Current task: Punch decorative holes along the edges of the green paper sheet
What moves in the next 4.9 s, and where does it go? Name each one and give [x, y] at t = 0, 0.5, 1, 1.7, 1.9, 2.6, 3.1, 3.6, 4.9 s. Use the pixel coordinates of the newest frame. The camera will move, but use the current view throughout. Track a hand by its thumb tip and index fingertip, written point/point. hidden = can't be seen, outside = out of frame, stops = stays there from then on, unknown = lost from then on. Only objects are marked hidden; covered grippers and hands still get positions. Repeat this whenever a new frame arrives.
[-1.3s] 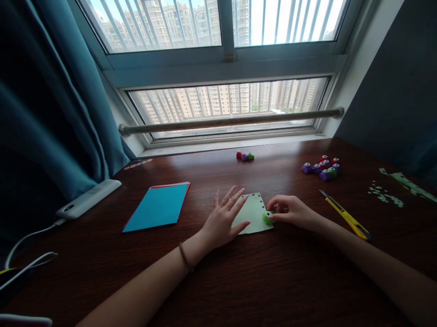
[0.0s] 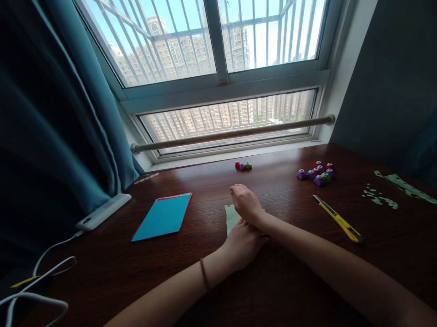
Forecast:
green craft punch: hidden hidden hidden [248, 211] [244, 207] [245, 209] [245, 209] [247, 209] [312, 182]
left hand: [267, 240]/[270, 221] [266, 238]/[270, 224] [264, 235]/[271, 228] [247, 212]/[250, 205] [242, 208]/[245, 202] [243, 209]/[246, 203] [244, 210]/[246, 203] [246, 210]/[246, 202] [256, 229]/[259, 213]
right hand: [234, 191]/[230, 192] [236, 192]/[237, 197] [234, 193]/[237, 198] [256, 194]/[254, 197] [260, 220]/[260, 220] [263, 218]/[263, 219] [352, 175]/[353, 176] [320, 172]/[320, 171] [311, 185]/[317, 181]

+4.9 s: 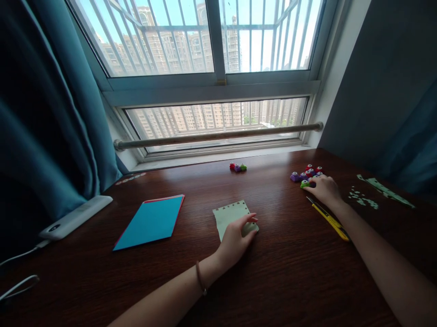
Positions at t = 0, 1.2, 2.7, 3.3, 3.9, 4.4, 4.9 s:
green craft punch: [243, 168] [242, 167] [264, 224] [261, 224] stops
left hand: [256, 231]/[258, 215] [263, 249]/[273, 242] [238, 242]/[244, 230] [235, 240]/[241, 237] stops
right hand: [304, 186]/[309, 183] [243, 170]/[241, 161] [265, 229]/[262, 221] stops

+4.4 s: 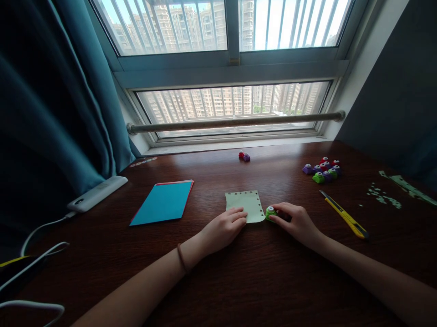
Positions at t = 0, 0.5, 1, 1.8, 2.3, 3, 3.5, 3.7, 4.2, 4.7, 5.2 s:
left hand: [242, 226]/[248, 224] [242, 226]/[248, 225] [244, 227]/[249, 226] [246, 229]/[251, 225] [246, 228]/[251, 225] [264, 231]/[269, 210] [276, 236]/[271, 212] [273, 232]/[268, 218] [268, 229]/[265, 224] [263, 227]/[261, 229] [262, 226]/[260, 229]
right hand: [272, 217]/[269, 211] [272, 218]/[268, 211] [271, 222]/[266, 214] [272, 223]/[265, 215] [271, 223]/[266, 216] [279, 207]/[272, 200] [247, 180]/[245, 181] [244, 183]/[244, 185] stops

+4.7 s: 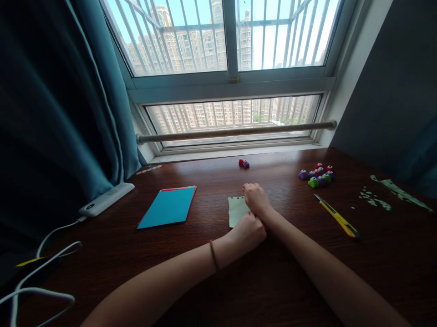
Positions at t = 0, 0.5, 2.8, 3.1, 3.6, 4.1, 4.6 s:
light green paper sheet: [237, 210] [237, 210] [242, 202] [243, 202] [243, 204] [245, 206] [242, 208]
green craft punch: hidden hidden [253, 202] [252, 202] [263, 209] [288, 194] hidden
left hand: [261, 228]/[260, 230] [260, 227]/[259, 231] [252, 198]/[253, 200] [253, 198]/[254, 199] [261, 207]/[263, 206] [262, 208]/[262, 208] [272, 231]/[279, 228]
right hand: [245, 190]/[245, 192] [244, 190]/[244, 192] [363, 179]/[363, 179] [354, 189]/[357, 195] [262, 216]/[257, 205] [283, 197]/[288, 192] [288, 188]/[287, 189]

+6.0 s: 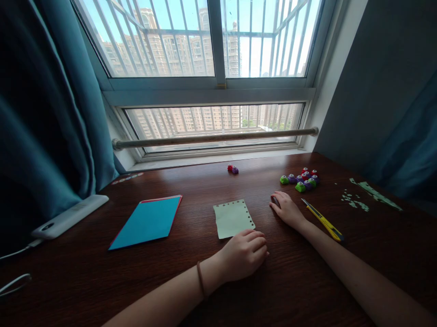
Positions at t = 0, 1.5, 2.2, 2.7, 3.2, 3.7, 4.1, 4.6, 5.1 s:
light green paper sheet: [233, 218] [233, 218] [234, 218] [246, 236] [243, 230] [240, 229] [239, 221] [240, 221] [241, 224]
purple craft punch: [236, 171] [255, 191] [262, 208] [262, 208] [266, 207] [266, 208] stops
left hand: [267, 254]/[267, 253] [261, 245]/[259, 239] [229, 229]/[223, 207] [223, 215]/[217, 214] [229, 226]/[223, 223] [230, 227]/[220, 229] [230, 221]/[225, 225] [230, 222]/[225, 225] [232, 225]/[228, 227]
right hand: [271, 203]/[271, 197] [258, 194]/[261, 194] [262, 216]/[262, 206] stops

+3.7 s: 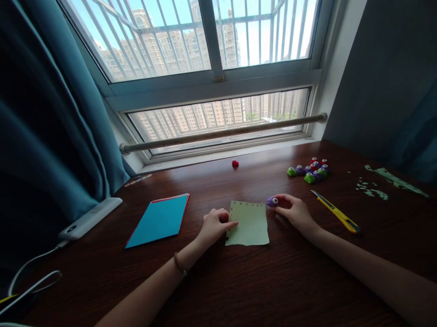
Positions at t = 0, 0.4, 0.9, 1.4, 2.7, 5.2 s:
light green paper sheet: [248, 223] [246, 216] [247, 216] [248, 218] [249, 223] [257, 238]
purple craft punch: [272, 202] [272, 203] [270, 204] [269, 203] [265, 208] hidden
left hand: [237, 222]/[228, 225] [237, 216]/[232, 220] [237, 217]/[233, 220] [239, 220]/[235, 222] [241, 222]/[238, 224] [286, 191]/[271, 195]
right hand: [273, 208]/[273, 199] [272, 209]/[272, 200] [273, 209]/[272, 202] [272, 209]/[272, 201] [269, 212]/[264, 204] unknown

